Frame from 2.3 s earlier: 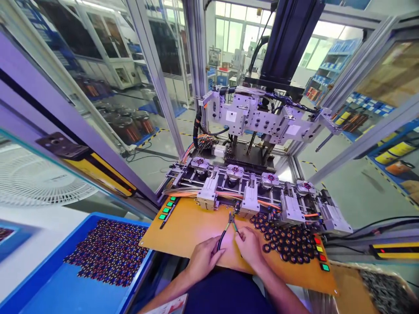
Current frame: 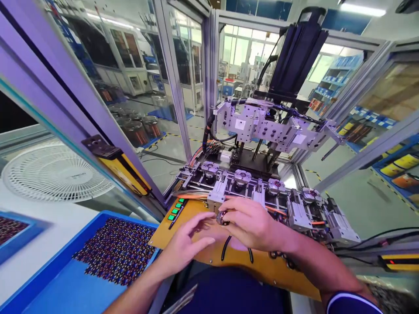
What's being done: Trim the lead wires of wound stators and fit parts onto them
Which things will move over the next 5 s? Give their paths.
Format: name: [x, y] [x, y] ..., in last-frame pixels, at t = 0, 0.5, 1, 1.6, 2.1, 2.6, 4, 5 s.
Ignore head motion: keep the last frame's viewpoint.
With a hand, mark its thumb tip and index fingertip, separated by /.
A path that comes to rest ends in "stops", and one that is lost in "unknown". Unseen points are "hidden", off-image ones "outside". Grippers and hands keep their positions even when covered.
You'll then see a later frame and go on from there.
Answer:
copper-wound stator: [223, 217] [226, 241] [224, 244] [225, 237] [226, 238] [232, 245] [232, 249] [228, 252]
left hand: [212, 237]/[215, 216] [221, 247]/[226, 225] [222, 253]/[224, 233] [224, 246]/[227, 227] [225, 247]/[227, 229] [234, 257]/[238, 236] [235, 262]/[231, 250] unknown
right hand: [226, 224]/[223, 226] [238, 251]/[238, 243] [240, 244]/[236, 246] [246, 244]/[246, 250] [243, 242]/[243, 250] [239, 246]/[239, 253] [235, 253]/[235, 259] [242, 253]/[243, 260]

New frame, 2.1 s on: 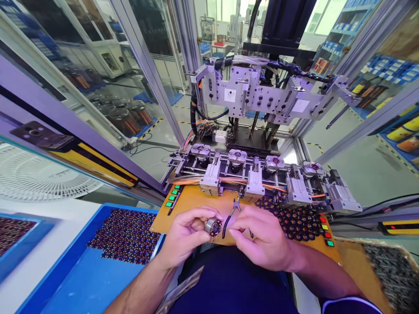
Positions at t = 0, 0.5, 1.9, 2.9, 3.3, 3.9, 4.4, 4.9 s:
copper-wound stator: [213, 227] [222, 233] [221, 238] [217, 240] [220, 242] [219, 247] [216, 255] [216, 259]
left hand: [211, 237]/[214, 216] [223, 245]/[226, 224] [222, 254]/[217, 241] unknown
right hand: [233, 229]/[232, 237] [229, 232]/[228, 240] [225, 240]/[225, 247] [233, 239]/[234, 247] [228, 244]/[229, 251] [222, 248]/[222, 256] [214, 255]/[220, 262] [215, 262]/[223, 264]

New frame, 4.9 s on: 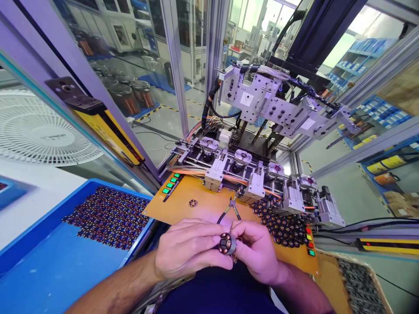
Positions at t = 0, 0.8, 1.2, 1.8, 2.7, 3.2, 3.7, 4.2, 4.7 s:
copper-wound stator: [227, 243] [226, 248] [225, 248] [213, 227] [207, 216] [182, 218] [186, 205] stops
copper-wound stator: [310, 181] [310, 181] [310, 181] [310, 181] [310, 181] [310, 181] [310, 181] [320, 181] [308, 182]
left hand: [231, 265]/[224, 244] [230, 271]/[233, 249] [222, 272]/[220, 252] [208, 230]/[215, 212] [206, 213]/[210, 208] [189, 221]/[177, 214] [187, 213]/[178, 204] [278, 171]/[278, 167] [276, 173]/[277, 172]
right hand: [226, 245]/[230, 250] [225, 252]/[228, 254] [222, 250]/[225, 253] [229, 234]/[235, 243] [242, 213]/[243, 224] [245, 231]/[246, 241] [261, 230]/[260, 242] [316, 180]/[317, 176] [304, 182]/[305, 180]

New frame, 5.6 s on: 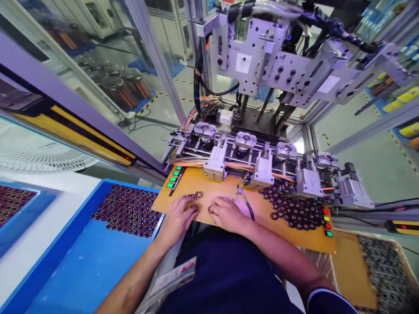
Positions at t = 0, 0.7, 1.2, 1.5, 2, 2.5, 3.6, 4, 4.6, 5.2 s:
copper-wound stator: [191, 205] [199, 199] stops
copper-wound stator: [211, 209] [201, 193] stops
unwound black stator core: hidden [279, 215] [259, 228] [248, 225] [229, 168] [203, 122] [204, 128] stops
unwound black stator core: hidden hidden hidden hidden hidden hidden hidden hidden [286, 217] [243, 211]
left hand: [195, 210]/[197, 208] [204, 205]/[205, 200] [258, 234]/[263, 220] [246, 228]/[254, 220] [198, 202]/[194, 189] [190, 192]/[185, 183] [191, 192]/[188, 184] [196, 193]/[190, 185] unknown
right hand: [212, 212]/[211, 212] [278, 225]/[276, 219] [263, 235]/[260, 232] [255, 233]/[248, 229] [232, 173]/[228, 174] [198, 127]/[200, 124] [224, 137]/[208, 131] [314, 204]/[311, 190] [282, 217]/[279, 217] [246, 216]/[242, 215]

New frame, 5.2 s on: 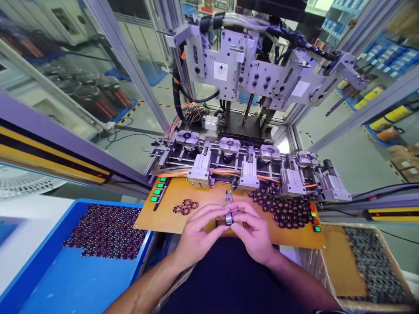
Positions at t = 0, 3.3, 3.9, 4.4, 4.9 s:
unwound black stator core: [229, 219] [230, 143] stops
unwound black stator core: hidden hidden [265, 209] [284, 144] [272, 148]
left hand: [228, 223]/[231, 215] [178, 205]/[168, 197] [178, 204]/[169, 196] stops
right hand: [232, 224]/[228, 225] [268, 216]/[269, 207] [264, 211]/[262, 213] [284, 148]/[281, 149] [273, 150]/[269, 153]

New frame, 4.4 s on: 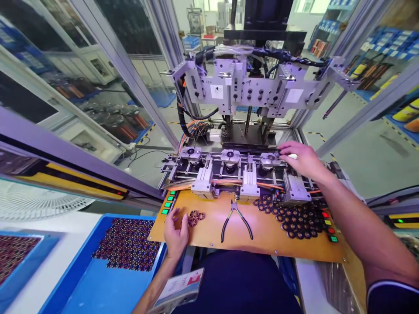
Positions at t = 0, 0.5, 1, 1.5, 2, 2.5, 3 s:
unwound black stator core: [280, 151] [271, 156] stops
unwound black stator core: hidden hidden hidden hidden [294, 234] [262, 242] [263, 222]
left hand: [186, 215]/[179, 208] [186, 214]/[179, 207] [186, 214]/[179, 208] [186, 215]/[179, 208] [198, 227]/[203, 227] [270, 255]/[273, 238] [232, 238]/[228, 220]
right hand: [281, 155]/[279, 156] [272, 157]/[269, 160] [283, 164]/[270, 161] [281, 163]/[272, 157] [292, 237]/[290, 234] [267, 253]/[262, 251] [267, 226]/[261, 227]

